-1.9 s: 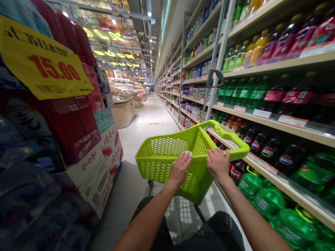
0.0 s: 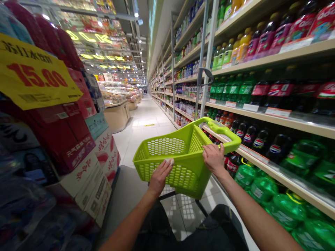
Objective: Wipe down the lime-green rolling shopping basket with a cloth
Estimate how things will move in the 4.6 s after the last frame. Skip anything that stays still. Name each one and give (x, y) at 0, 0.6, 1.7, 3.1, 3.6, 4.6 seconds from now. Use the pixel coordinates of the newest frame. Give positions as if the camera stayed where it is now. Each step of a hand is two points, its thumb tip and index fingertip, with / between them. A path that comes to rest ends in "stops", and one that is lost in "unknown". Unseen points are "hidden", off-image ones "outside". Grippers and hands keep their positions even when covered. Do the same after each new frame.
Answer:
lime-green shopping cart: (178, 159) (179, 157) (177, 155) (177, 140) (172, 143) (172, 142)
small patterned cloth: (169, 162) (189, 159) (194, 155) (171, 148) (220, 130) (209, 134)
left hand: (167, 171)/(173, 165) (186, 171)/(192, 166) (193, 161)/(197, 160) (169, 144)/(173, 144) (160, 152)/(160, 145) (162, 152)/(162, 143)
right hand: (204, 150)/(202, 146) (205, 150)/(202, 145) (202, 147)/(201, 143) (169, 152)/(170, 144) (224, 130)/(219, 124) (209, 141)/(204, 135)

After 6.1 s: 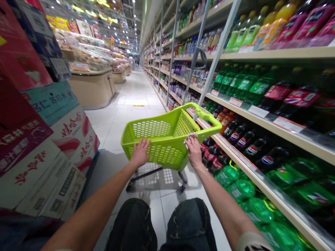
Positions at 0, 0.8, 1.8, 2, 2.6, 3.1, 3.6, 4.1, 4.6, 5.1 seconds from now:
small patterned cloth: (191, 138) (167, 140) (123, 148) (132, 155) (151, 153) (157, 148) (163, 143) (168, 141) (181, 138) (188, 137)
left hand: (147, 154)/(150, 140) (138, 156)/(140, 142) (117, 156)/(124, 143) (115, 157)/(125, 144) (129, 155)/(137, 144) (137, 152)/(143, 141) (146, 150)/(150, 140) (150, 152)/(153, 140) (159, 152)/(161, 140) (164, 152)/(165, 138)
right hand: (191, 146)/(185, 141) (166, 149)/(161, 146) (124, 157)/(120, 156) (127, 165)/(126, 165) (149, 162)/(146, 161) (156, 156)/(152, 155) (163, 152)/(159, 150) (169, 152)/(164, 150) (182, 149)/(177, 146) (187, 146)/(182, 142)

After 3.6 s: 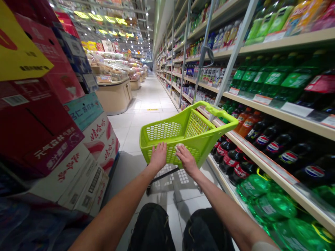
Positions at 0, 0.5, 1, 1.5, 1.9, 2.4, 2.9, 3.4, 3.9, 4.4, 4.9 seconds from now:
small patterned cloth: (178, 147) (183, 145) (198, 142) (206, 141) (220, 137) (230, 128) (218, 132) (207, 135) (194, 140) (194, 140) (186, 142)
left hand: (162, 154)/(166, 143) (166, 156)/(168, 143) (175, 157)/(176, 144) (180, 157)/(180, 142) (179, 160)/(181, 144) (178, 161)/(180, 145) (179, 162)/(180, 146) (178, 164)/(177, 147) (163, 164)/(162, 147) (157, 164)/(155, 147) (172, 171)/(171, 153)
right hand: (179, 156)/(174, 154) (185, 157)/(180, 154) (199, 154)/(193, 150) (205, 151)/(199, 146) (221, 147)/(215, 140) (233, 133)/(226, 128) (217, 136)/(211, 133) (207, 140)/(200, 136) (195, 146)/(189, 141) (198, 147)/(191, 141) (188, 149)/(181, 144)

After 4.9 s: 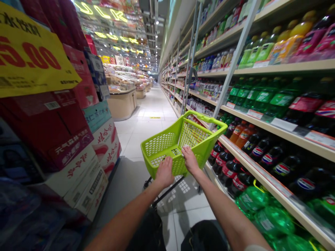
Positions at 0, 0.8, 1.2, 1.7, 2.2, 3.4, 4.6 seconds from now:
lime-green shopping cart: (178, 146) (179, 150) (182, 148) (183, 148) (182, 147) (182, 148) (184, 152)
small patterned cloth: (185, 149) (194, 158) (181, 162) (178, 161) (180, 158) (168, 175) (183, 171)
left hand: (171, 175)/(171, 158) (155, 172)/(160, 159) (161, 172)/(167, 161) (164, 171)/(170, 161) (163, 172)/(169, 161) (170, 174)/(170, 174) (166, 176)/(170, 165)
right hand: (186, 155)/(181, 150) (196, 169)/(187, 164) (185, 171)/(178, 163) (181, 169)/(175, 163) (181, 170)/(175, 166) (176, 182)/(167, 171) (183, 180)/(178, 174)

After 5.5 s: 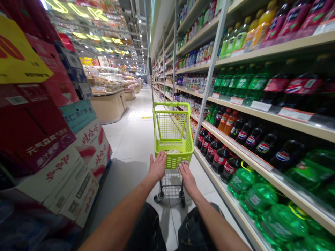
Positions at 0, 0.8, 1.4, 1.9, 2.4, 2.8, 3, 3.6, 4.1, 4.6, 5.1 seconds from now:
small patterned cloth: (183, 164) (187, 158) (180, 168) (176, 169) (170, 168) (166, 172) (166, 169) (166, 176) (163, 181) (164, 175) (167, 180)
left hand: (160, 167)/(167, 154) (159, 169)/(165, 154) (158, 168)/(164, 154) (159, 169)/(164, 154) (158, 169)/(164, 155) (156, 169)/(164, 156) (159, 168)/(164, 154) (161, 166)/(160, 167) (162, 178)/(163, 172) (166, 178)/(167, 173) (164, 179)/(163, 175)
right hand: (185, 172)/(178, 164) (191, 167)/(188, 155) (186, 177)/(180, 165) (183, 177)/(176, 166) (174, 175)/(167, 167) (170, 178)/(162, 170) (171, 173)/(165, 165) (173, 168)/(172, 166) (171, 170)/(169, 168) (167, 176)/(165, 170) (165, 184)/(163, 176)

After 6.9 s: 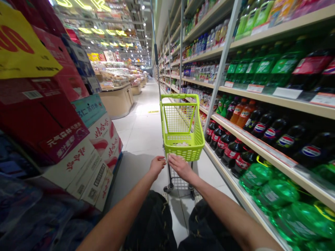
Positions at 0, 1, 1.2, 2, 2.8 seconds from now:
small patterned cloth: (169, 158) (183, 147) (186, 162) (189, 154) (193, 150)
left hand: (166, 160)/(165, 157) (169, 158)/(175, 146) stops
right hand: (173, 163)/(169, 161) (185, 161)/(179, 158) (186, 165)/(181, 164) (188, 163)/(182, 160) (200, 161)/(192, 153)

